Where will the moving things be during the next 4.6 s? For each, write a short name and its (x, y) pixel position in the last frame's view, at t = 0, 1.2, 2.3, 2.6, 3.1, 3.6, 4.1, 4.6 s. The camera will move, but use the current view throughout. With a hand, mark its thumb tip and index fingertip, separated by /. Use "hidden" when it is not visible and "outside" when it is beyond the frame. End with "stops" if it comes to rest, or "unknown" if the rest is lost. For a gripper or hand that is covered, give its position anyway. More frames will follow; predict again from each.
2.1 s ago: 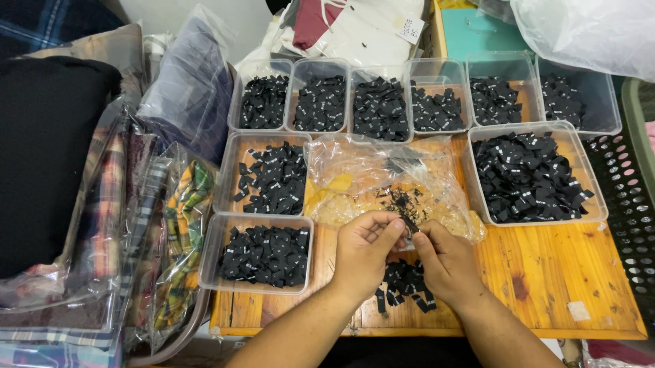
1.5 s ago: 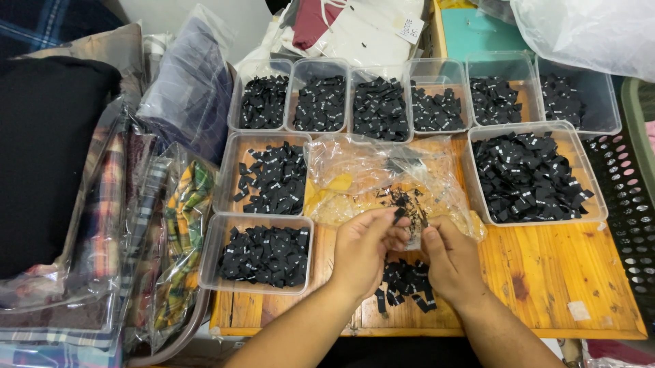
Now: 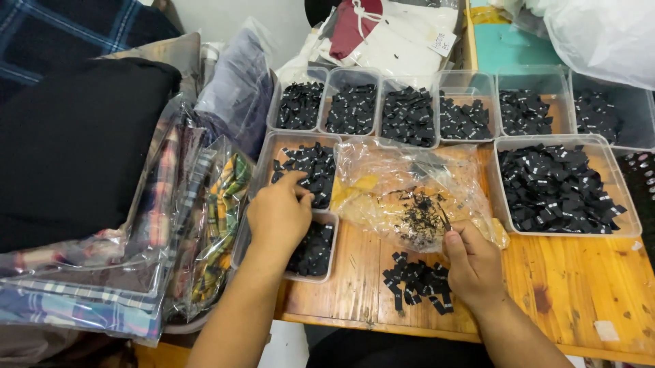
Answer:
black thread snips: (446, 223) (449, 231) (466, 234) (457, 235) (451, 235) stops
small black fabric label: hidden (405, 258) (434, 241) (432, 239) (421, 231) (425, 230) stops
left hand: (307, 197)/(306, 175) (409, 271)/(407, 269) (418, 232)/(430, 224) (432, 244)/(437, 227) (414, 228)/(414, 221) (424, 230)/(419, 220) (426, 234)/(424, 222) (430, 238)/(433, 222)
right hand: (452, 234)/(445, 249) (450, 239)/(443, 250) (445, 236)/(442, 239) (436, 237)/(434, 232) (431, 236)/(430, 226) (428, 236)/(429, 228) (433, 238)/(433, 235) (432, 241)/(433, 238)

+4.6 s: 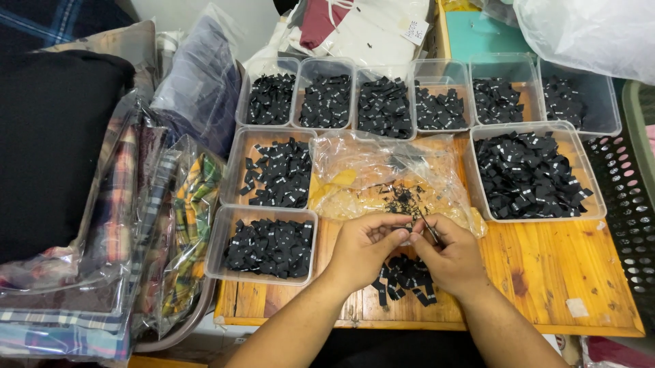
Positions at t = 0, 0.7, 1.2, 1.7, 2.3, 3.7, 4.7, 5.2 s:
black thread snips: (431, 232) (413, 228) (411, 230) stops
left hand: (410, 234)/(413, 217) (394, 223)/(398, 218) (395, 227)/(396, 221) stops
right hand: (413, 236)/(413, 233) (417, 232)/(405, 237) (411, 239)/(403, 237) (409, 240)/(401, 238) (409, 240)/(404, 242) stops

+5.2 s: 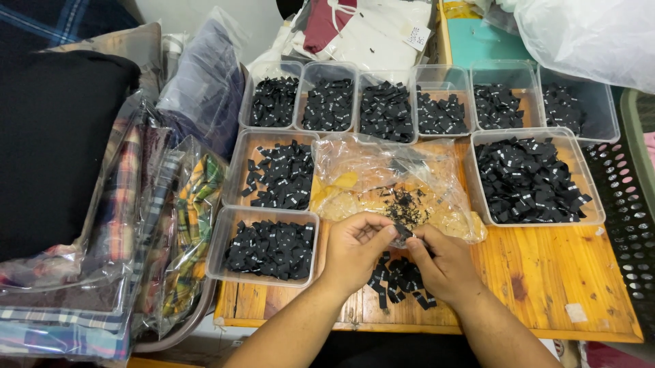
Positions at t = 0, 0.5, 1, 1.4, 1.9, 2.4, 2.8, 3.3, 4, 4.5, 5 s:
black thread snips: (412, 236) (412, 236) (415, 231) (429, 235) (430, 239) (430, 239) (429, 240) (429, 240) (430, 239) (433, 238) (437, 235)
small black fabric label: (399, 229) (399, 229) (401, 228) (401, 227) (406, 234) (403, 236) (401, 232) (405, 238) (407, 237) (411, 237) (413, 237)
left hand: (395, 231)/(395, 227) (396, 230)/(395, 226) (399, 232)/(399, 226) (397, 231)/(402, 222) (405, 242)/(407, 235) (405, 241)/(407, 232) (402, 238)/(403, 224) (408, 247)/(407, 226) (407, 246)/(405, 230) (416, 251)/(412, 227) (412, 246)/(414, 232)
right hand: (411, 240)/(407, 246) (410, 240)/(406, 245) (417, 237)/(412, 243) (421, 240)/(416, 238) (414, 239)/(409, 231) (414, 240)/(412, 240) (413, 240)/(410, 241) (412, 241)/(411, 240) (413, 240)/(412, 239) (416, 240)/(414, 237) (419, 237)/(415, 233)

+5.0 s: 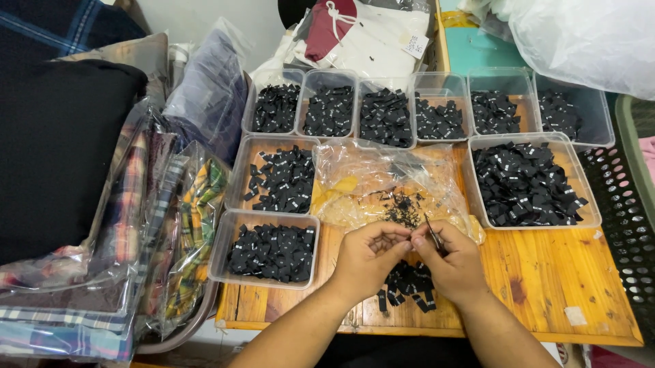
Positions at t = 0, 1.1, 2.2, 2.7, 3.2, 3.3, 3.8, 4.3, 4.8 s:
black thread snips: (435, 237) (412, 232) (408, 237) stops
small black fabric label: (411, 239) (396, 226) (396, 230) (396, 231) stops
left hand: (411, 248)/(412, 234) (391, 226)/(395, 223) (388, 228)/(392, 227) (390, 229)/(394, 229) (393, 231)/(394, 231) (393, 230)/(394, 230) (392, 228)/(395, 229) (392, 228)/(395, 231) (396, 232)/(397, 234)
right hand: (417, 239)/(414, 235) (416, 238)/(408, 247) (410, 240)/(405, 250) (410, 240)/(406, 251) stops

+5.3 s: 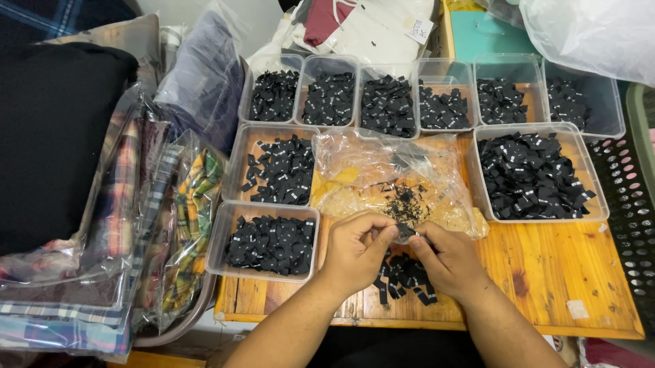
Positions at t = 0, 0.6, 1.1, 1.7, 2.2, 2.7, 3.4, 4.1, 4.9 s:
black thread snips: (411, 233) (412, 232) (411, 230) (430, 217) (437, 229) (438, 229) (643, 117) (603, 114) (425, 241)
small black fabric label: (400, 228) (401, 228) (400, 227) (395, 218) (397, 217) (411, 226) (599, 115) hidden hidden
left hand: (397, 227)/(398, 229) (396, 229)/(398, 230) (397, 227)/(399, 227) (376, 218)/(394, 212) (385, 222)/(398, 208) (402, 236)/(401, 203) (414, 238)/(417, 218) (399, 230)/(410, 223) (393, 262)/(389, 248)
right hand: (411, 235)/(412, 248) (414, 237)/(412, 248) (415, 234)/(413, 247) (437, 221)/(424, 231) (420, 229)/(419, 226) (414, 227)/(414, 225) (610, 105)/(606, 113) (599, 101)/(590, 100) (408, 251)/(400, 237)

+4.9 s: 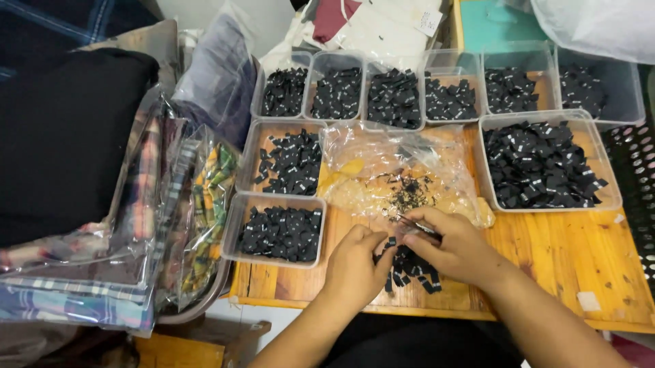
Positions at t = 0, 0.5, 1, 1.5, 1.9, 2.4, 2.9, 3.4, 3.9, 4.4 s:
black thread snips: (423, 229) (426, 222) (463, 208) (459, 206) (456, 205) (458, 203) (454, 206) (423, 205) stops
small black fabric label: (391, 241) (406, 237) (427, 210) (426, 208) (423, 204) (424, 204) (421, 203) (407, 195) (410, 201) (411, 202)
left hand: (393, 251)/(390, 237) (401, 244)/(404, 238) (424, 218)/(424, 196) (417, 208)/(424, 202) (419, 210)/(422, 202) (422, 211)/(424, 210) (416, 207)/(420, 204) (404, 199)/(409, 196) (406, 203)/(411, 206) (407, 204)/(414, 205)
right hand: (405, 239)/(399, 226) (414, 227)/(405, 216) (438, 211)/(432, 207) (435, 208)/(432, 215) (429, 206)/(425, 219) (432, 204)/(429, 216) (426, 208)/(423, 216) (429, 216)/(424, 230) stops

